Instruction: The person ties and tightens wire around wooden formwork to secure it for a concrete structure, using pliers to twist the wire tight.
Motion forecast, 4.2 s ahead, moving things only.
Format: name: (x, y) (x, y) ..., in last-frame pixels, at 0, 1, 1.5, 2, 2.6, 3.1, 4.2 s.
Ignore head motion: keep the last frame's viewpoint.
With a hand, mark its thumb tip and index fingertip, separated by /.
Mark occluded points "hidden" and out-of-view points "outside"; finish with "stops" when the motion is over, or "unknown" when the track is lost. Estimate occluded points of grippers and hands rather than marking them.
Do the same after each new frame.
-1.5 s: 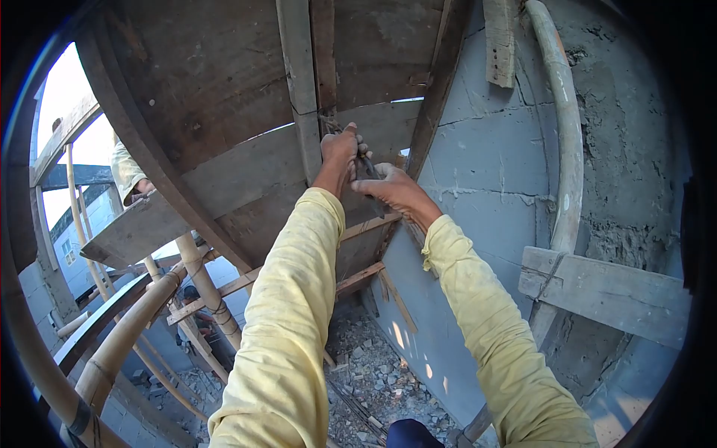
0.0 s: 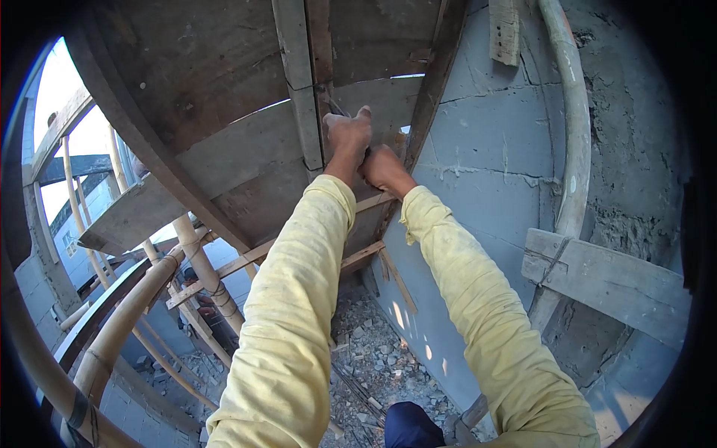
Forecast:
long steel pincer pliers with yellow-banded handles: (354, 140) (305, 152) (338, 141) (369, 194) (353, 396) (319, 406) (293, 401)
length of thin tie wire: hidden hidden hidden hidden hidden (343, 410) (335, 384)
left hand: (354, 110)/(340, 119) (324, 113)/(329, 126) (342, 108)/(322, 124) (378, 178)/(380, 189) (340, 374)/(338, 378) (303, 388)/(301, 395) (295, 390)/(294, 394)
right hand: (350, 160)/(359, 166) (409, 262)/(405, 267) (410, 290)/(407, 293) (420, 247)/(427, 237) (369, 412)/(374, 404) (367, 418)/(371, 416) (376, 389)/(375, 372)

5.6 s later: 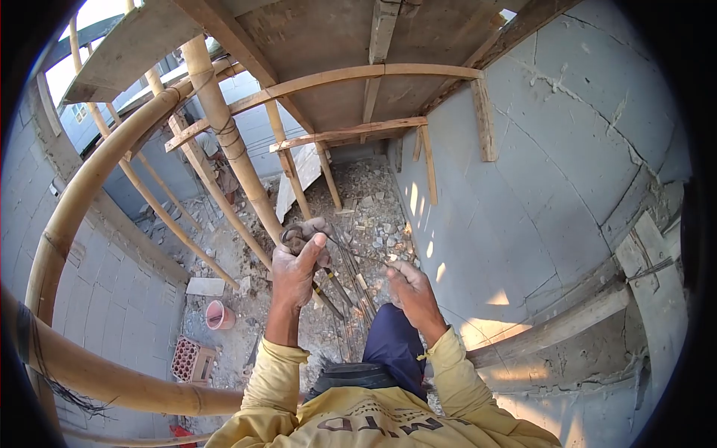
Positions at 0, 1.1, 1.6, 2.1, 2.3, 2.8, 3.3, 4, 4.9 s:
long steel pincer pliers with yellow-banded handles: (317, 269) (213, 267) hidden hidden hidden (412, 183) hidden hidden hidden
length of thin tie wire: (356, 253) (393, 275) hidden hidden hidden (458, 18) hidden hidden hidden
left hand: (318, 233)/(318, 225) (173, 243)/(180, 242) unknown
right hand: (390, 270)/(380, 273) (410, 294)/(406, 291) unknown

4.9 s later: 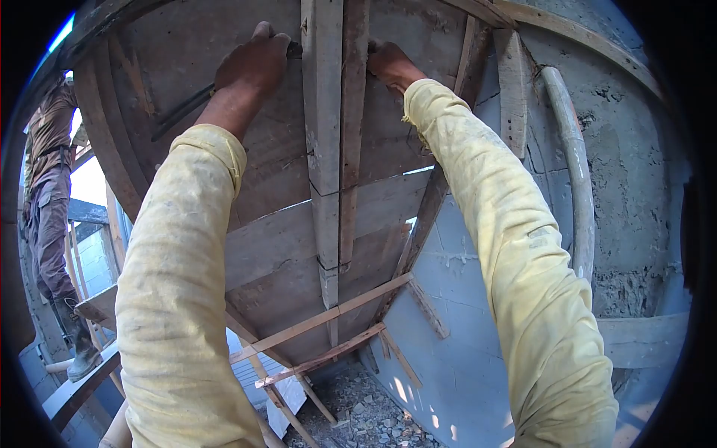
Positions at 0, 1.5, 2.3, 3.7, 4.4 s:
long steel pincer pliers with yellow-banded handles: (224, 85) (158, 162) (155, 171) (170, 337) (439, 297)
length of thin tie wire: (375, 56) (298, 62) (302, 63) (254, 99) (353, 128)
left hand: (278, 48)/(279, 40) (187, 107)/(182, 119) (189, 108)/(174, 126) (160, 274)/(165, 272) (482, 248)/(474, 254)
right hand: (352, 57)/(350, 45) (403, 119)/(422, 97) (398, 139)/(412, 121) (389, 92)/(387, 92) (372, 99)/(376, 101)

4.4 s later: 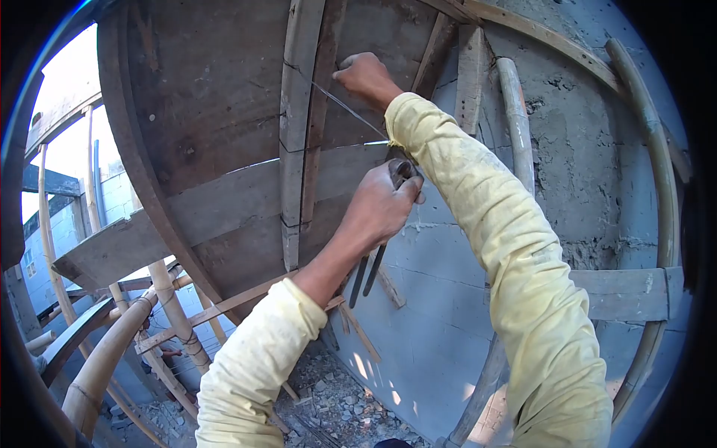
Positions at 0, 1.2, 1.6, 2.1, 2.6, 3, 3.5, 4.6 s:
long steel pincer pliers with yellow-banded handles: (381, 224) (334, 131) (330, 130) (303, 120) (295, 101) (231, 140) (279, 188) (398, 77)
length of thin tie wire: (319, 88) (331, 75) (336, 76) (326, 68) (327, 66) (301, 75) (305, 64) (318, 64)
left hand: (417, 182)/(412, 191) (338, 71)/(335, 77) (337, 76)/(336, 81) (323, 67)/(323, 73) (343, 50)/(332, 65) (269, 62)/(259, 81) (291, 98)/(303, 121) (311, 109)/(314, 107)
right hand: (340, 72)/(343, 75) (336, 73)/(332, 75) (346, 70)/(341, 63) (354, 74)/(343, 63) (331, 68)/(337, 70) (334, 66)/(325, 70) (293, 175)/(292, 185) (392, 100)/(377, 81)

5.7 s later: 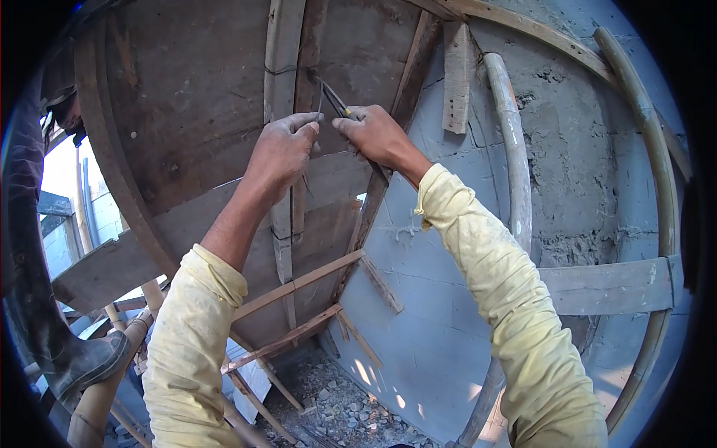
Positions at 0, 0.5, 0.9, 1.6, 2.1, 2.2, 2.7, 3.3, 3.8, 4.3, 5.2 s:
long steel pincer pliers with yellow-banded handles: (346, 114) (337, 123) (345, 122) (358, 124) (347, 128) (354, 125) (357, 117) (369, 104) (370, 92) (367, 98) (360, 111)
length of thin tie wire: (301, 71) (303, 74) (306, 73) (314, 85) (314, 84) (314, 83) (316, 79) (311, 79) (305, 80) (306, 79) (311, 86)
left hand: (316, 123)/(317, 122) (290, 90)/(262, 86) (297, 66)/(268, 67) (294, 70)/(274, 71) (307, 68)/(273, 65) (299, 69)/(273, 66) (304, 67)/(279, 66) (310, 67)/(264, 65) (301, 69)/(269, 66) (306, 70)/(270, 68) (304, 70)/(270, 71)
right hand: (340, 123)/(347, 121) (333, 129)/(337, 134) (339, 130)/(347, 140) (361, 118)/(356, 139) (351, 130)/(351, 137) (354, 127)/(361, 136) (355, 132)/(373, 123) (365, 111)/(383, 105) (376, 108)/(395, 88) (378, 88)/(383, 118) (358, 118)/(366, 131)

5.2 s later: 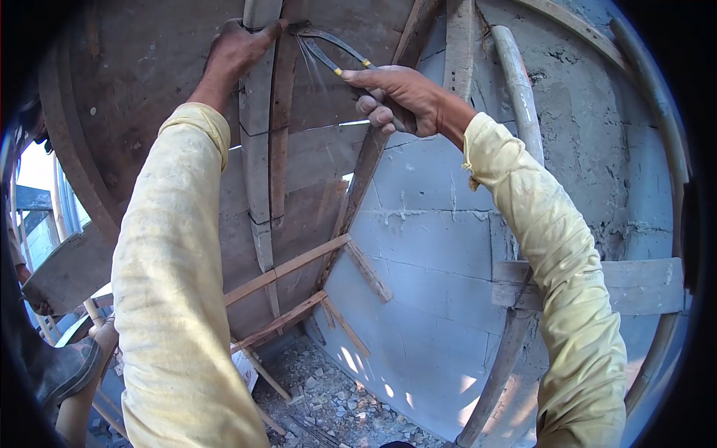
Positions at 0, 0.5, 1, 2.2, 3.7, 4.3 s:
long steel pincer pliers with yellow-banded handles: (353, 67) (370, 49) (369, 47) (374, 45) (349, 98) (307, 259)
left hand: (287, 27)/(248, 33) (291, 25)/(246, 32) (285, 26)/(248, 33) (287, 28)/(252, 33) (296, 24)/(238, 33) (300, 251)/(299, 259)
right hand: (350, 75)/(360, 92) (373, 73)/(401, 43) (377, 51)/(408, 81) (385, 64)/(405, 22) (354, 62)/(339, 95) (304, 285)/(311, 275)

